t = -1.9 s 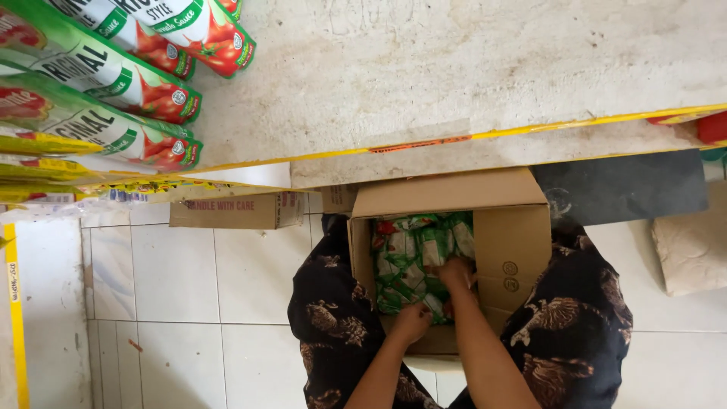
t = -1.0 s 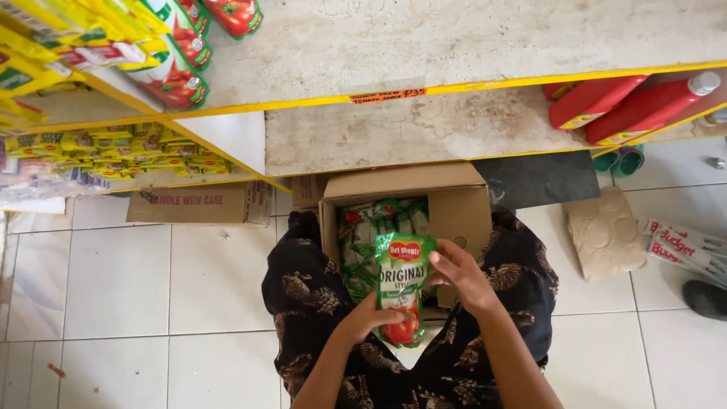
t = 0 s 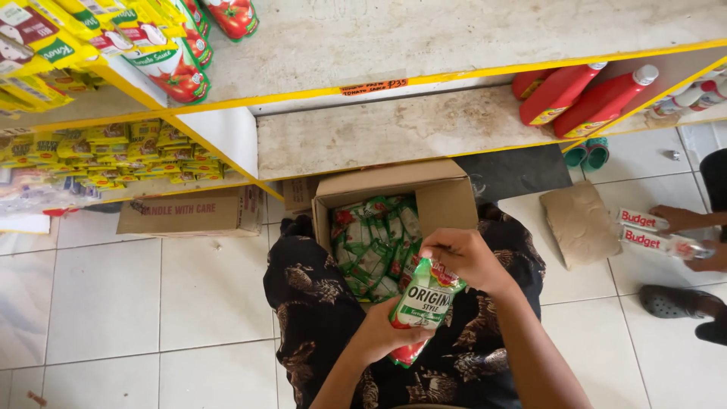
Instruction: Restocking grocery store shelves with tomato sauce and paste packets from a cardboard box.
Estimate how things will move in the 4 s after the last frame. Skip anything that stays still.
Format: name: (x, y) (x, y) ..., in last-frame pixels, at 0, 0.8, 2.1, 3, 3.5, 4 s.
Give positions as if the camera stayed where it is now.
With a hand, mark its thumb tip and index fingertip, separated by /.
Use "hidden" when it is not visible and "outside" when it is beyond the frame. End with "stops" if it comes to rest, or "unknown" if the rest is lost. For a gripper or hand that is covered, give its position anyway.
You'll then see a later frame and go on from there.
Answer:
green Del Monte tomato sauce pouch: (423, 309) (401, 249) outside outside (224, 8) (236, 28)
left hand: (428, 336)/(426, 310) (393, 318)/(396, 265) (288, 92)/(243, 59) (290, 90)/(250, 46) (268, 89)/(248, 59) (325, 213)/(319, 228)
right hand: (426, 256)/(424, 252) (401, 184)/(395, 169) outside outside (392, 145)/(395, 131) (410, 253)/(409, 252)

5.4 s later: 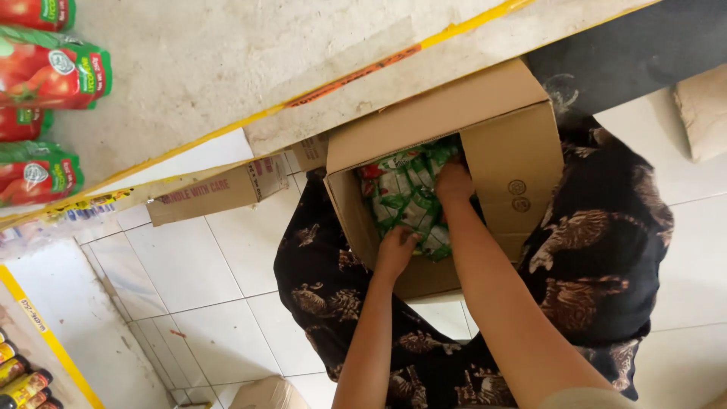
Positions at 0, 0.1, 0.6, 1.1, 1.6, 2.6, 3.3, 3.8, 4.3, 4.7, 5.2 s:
green Del Monte tomato sauce pouch: (443, 159) (439, 166) (576, 199) (562, 189) (577, 206) (391, 376) outside outside outside outside outside
open cardboard box of sauce pouches: (432, 193) (432, 193) (430, 212) (438, 216) (401, 210) stops
left hand: (414, 236)/(408, 231) (414, 237)/(408, 234) (428, 232)/(423, 232) (426, 227)/(421, 222) (434, 227)/(428, 224) (264, 397)/(265, 333) outside outside outside outside outside
right hand: (437, 177)/(454, 165) (437, 182)/(447, 179) (562, 192)/(577, 180) (559, 165)/(554, 159) (581, 187)/(577, 175) (465, 349)/(441, 278) (441, 326)/(436, 316) (399, 300)/(401, 294) (151, 63)/(142, 61) (81, 36)/(74, 31) (75, 99)/(70, 33)

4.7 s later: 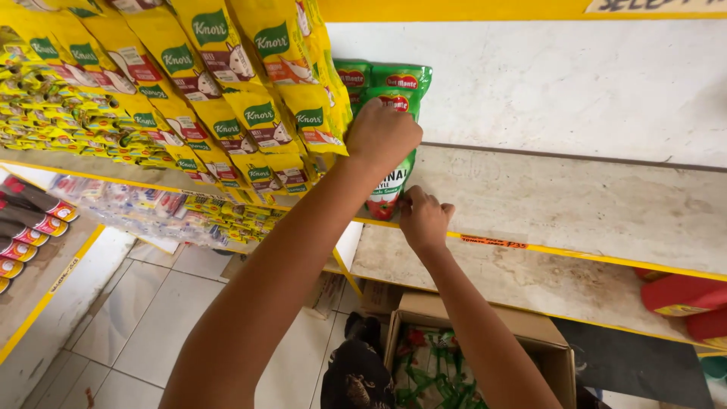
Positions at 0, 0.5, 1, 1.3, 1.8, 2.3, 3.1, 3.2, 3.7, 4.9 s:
green Del Monte tomato sauce pouch: (391, 180) (388, 176) (371, 170) stops
green Del Monte tomato sauce pouch: hidden hidden hidden hidden outside (523, 398) outside outside (489, 346) (423, 113)
left hand: (394, 137)/(396, 142) (390, 132)/(389, 140) (468, 223)/(451, 211) outside/(451, 393) outside outside/(490, 361) outside outside (486, 386)/(471, 326) (444, 170)/(419, 141)
right hand: (407, 204)/(408, 201) (377, 216)/(401, 200) (438, 324)/(448, 331) outside outside outside (553, 399)/(536, 398) (569, 391)/(550, 394) (494, 379)/(497, 342) (429, 145)/(432, 133)

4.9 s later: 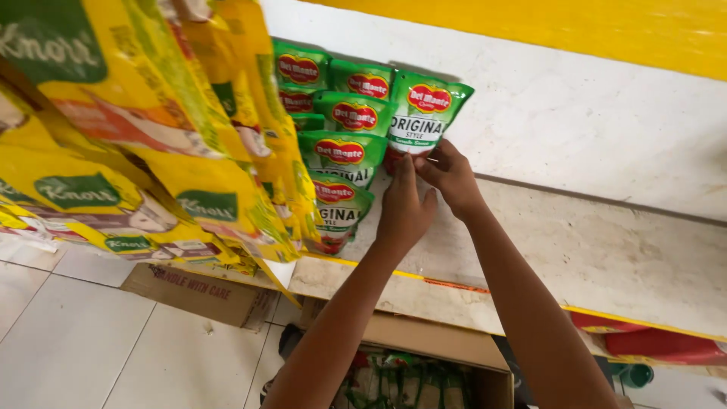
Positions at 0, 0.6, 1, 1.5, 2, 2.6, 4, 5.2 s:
green Del Monte tomato sauce pouch: (420, 123) (418, 99) (416, 83) (413, 61) stops
green Del Monte tomato sauce pouch: hidden hidden outside outside outside (448, 310) (377, 121) (426, 139)
left hand: (435, 192)/(408, 153) (430, 386)/(422, 371) outside outside/(411, 392) outside (433, 340)/(430, 293) (410, 210)/(372, 173) outside
right hand: (420, 160)/(423, 143) outside/(486, 406) outside (471, 408)/outside outside (493, 278)/(483, 263) (402, 83)/(404, 84) outside

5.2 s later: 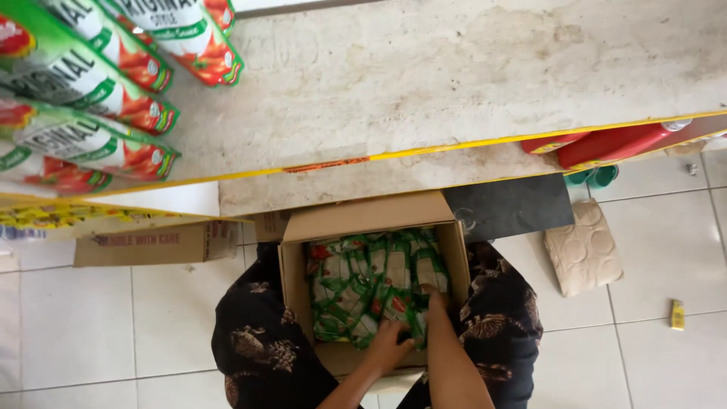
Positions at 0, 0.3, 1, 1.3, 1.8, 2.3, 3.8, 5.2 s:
green Del Monte tomato sauce pouch: (429, 278) (420, 288) (387, 354) (352, 367) outside outside (75, 37) (75, 37)
left hand: (411, 341)/(404, 325) (390, 325)/(383, 308) (368, 325)/(370, 317) (323, 327)/(334, 324) (301, 369)/(317, 371) (287, 387)/(308, 360) (331, 233)/(322, 214) (366, 299)/(368, 280)
right hand: (428, 280)/(425, 278) (419, 274)/(425, 277) (415, 382)/(406, 345) (392, 373)/(379, 378) outside outside/(321, 405) (385, 225)/(381, 224) (387, 274)/(395, 286)

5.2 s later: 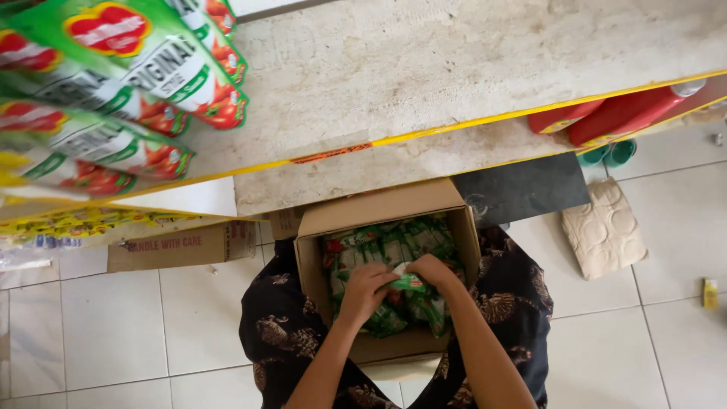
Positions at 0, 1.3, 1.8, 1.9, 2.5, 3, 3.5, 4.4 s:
green Del Monte tomato sauce pouch: (406, 282) (389, 346) (348, 365) (327, 351) (134, 150) (179, 109) (198, 125) (198, 125)
left hand: (389, 287)/(390, 269) outside/(396, 352) outside/(368, 369) (340, 395)/(348, 339) (258, 203)/(221, 185) (255, 146)/(233, 143) (303, 179)/(267, 147) (378, 283)/(363, 253)
right hand: (408, 265)/(416, 277) (425, 311)/(433, 314) (378, 331)/(387, 313) (334, 312)/(329, 293) (108, 85)/(91, 62) (136, 71)/(119, 39) (416, 211)/(422, 203) (401, 263)/(417, 241)

